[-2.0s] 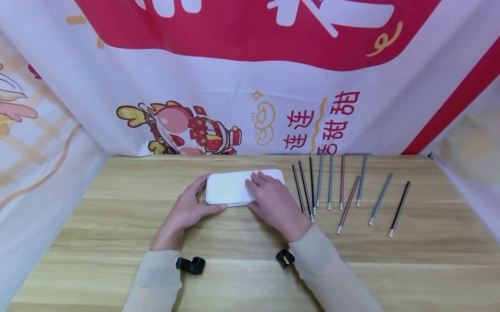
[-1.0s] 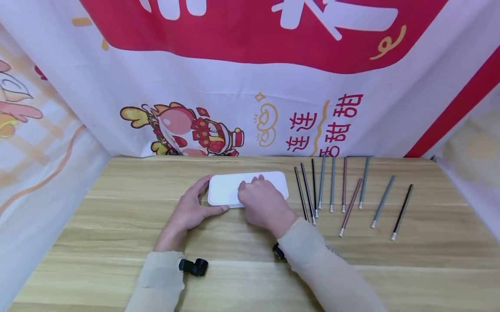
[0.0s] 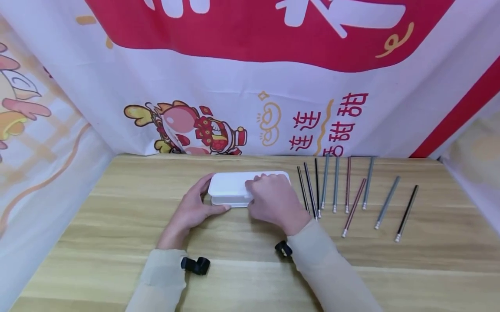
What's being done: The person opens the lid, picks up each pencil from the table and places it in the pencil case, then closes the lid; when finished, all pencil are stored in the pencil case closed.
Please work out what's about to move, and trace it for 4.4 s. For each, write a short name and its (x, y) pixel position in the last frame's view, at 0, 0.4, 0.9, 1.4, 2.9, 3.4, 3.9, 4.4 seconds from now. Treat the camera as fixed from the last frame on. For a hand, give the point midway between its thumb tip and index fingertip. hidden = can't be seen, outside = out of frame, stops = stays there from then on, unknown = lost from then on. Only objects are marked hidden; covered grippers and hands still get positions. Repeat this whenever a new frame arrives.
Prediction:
white plastic pencil case: (248, 190) (246, 190) (250, 183) (251, 180) stops
right hand: (250, 195) (256, 181) (284, 158) (283, 154) (397, 217) (397, 217) (399, 219) (404, 217)

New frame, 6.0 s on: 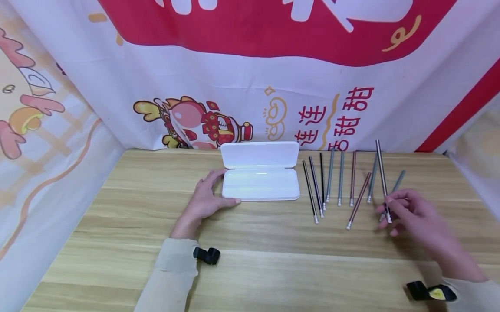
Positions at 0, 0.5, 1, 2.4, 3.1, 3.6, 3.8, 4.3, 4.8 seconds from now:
black pencil: (384, 181) (364, 186) (316, 179) (255, 180) (257, 184) hidden hidden hidden hidden
right hand: (381, 198) (363, 202) (331, 195) (273, 174) (272, 179) (272, 181) (272, 181) (272, 182) (277, 174)

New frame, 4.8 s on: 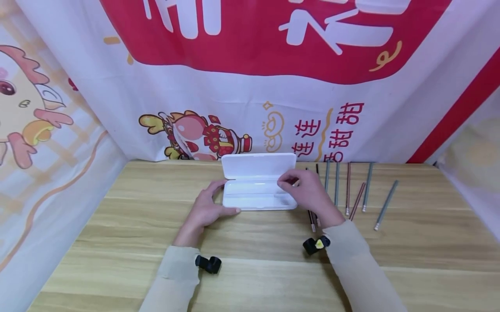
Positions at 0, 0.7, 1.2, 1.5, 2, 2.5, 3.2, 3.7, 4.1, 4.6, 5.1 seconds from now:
teal pencil: (386, 205) (386, 205) (386, 205) (386, 205) (386, 205) (388, 206) (393, 208) (389, 210) (389, 205) (390, 202) (388, 188)
right hand: (275, 183) (334, 194) (370, 212) (383, 216) (384, 217) (383, 216) (384, 218) (384, 225) (388, 218) (390, 216) (392, 208)

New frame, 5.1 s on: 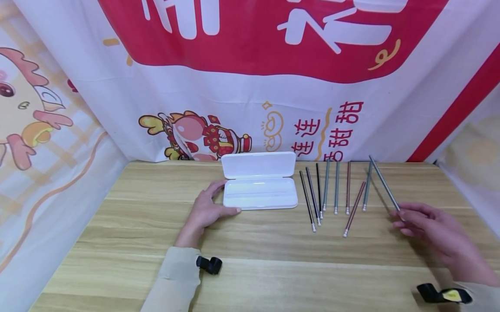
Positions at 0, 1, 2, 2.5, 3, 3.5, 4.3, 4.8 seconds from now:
teal pencil: (386, 186) (304, 179) (265, 181) (269, 178) (262, 186) (256, 188) (256, 191) (258, 192)
right hand: (392, 207) (326, 191) (289, 181) (292, 178) (286, 180) (278, 184) (278, 188) (280, 184)

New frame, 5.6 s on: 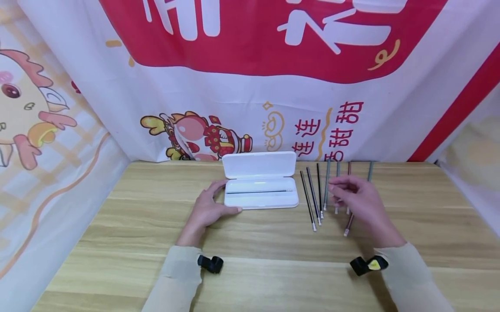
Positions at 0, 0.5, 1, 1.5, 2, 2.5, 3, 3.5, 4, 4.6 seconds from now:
teal pencil: (370, 173) (370, 173) (370, 173) (365, 186) (367, 188) (368, 189) (369, 191) (371, 194) (371, 186) (372, 175)
right hand: (326, 184) (351, 195) (365, 198) (364, 202) (368, 206) (369, 207) (367, 207) (369, 202) (374, 195) (372, 186)

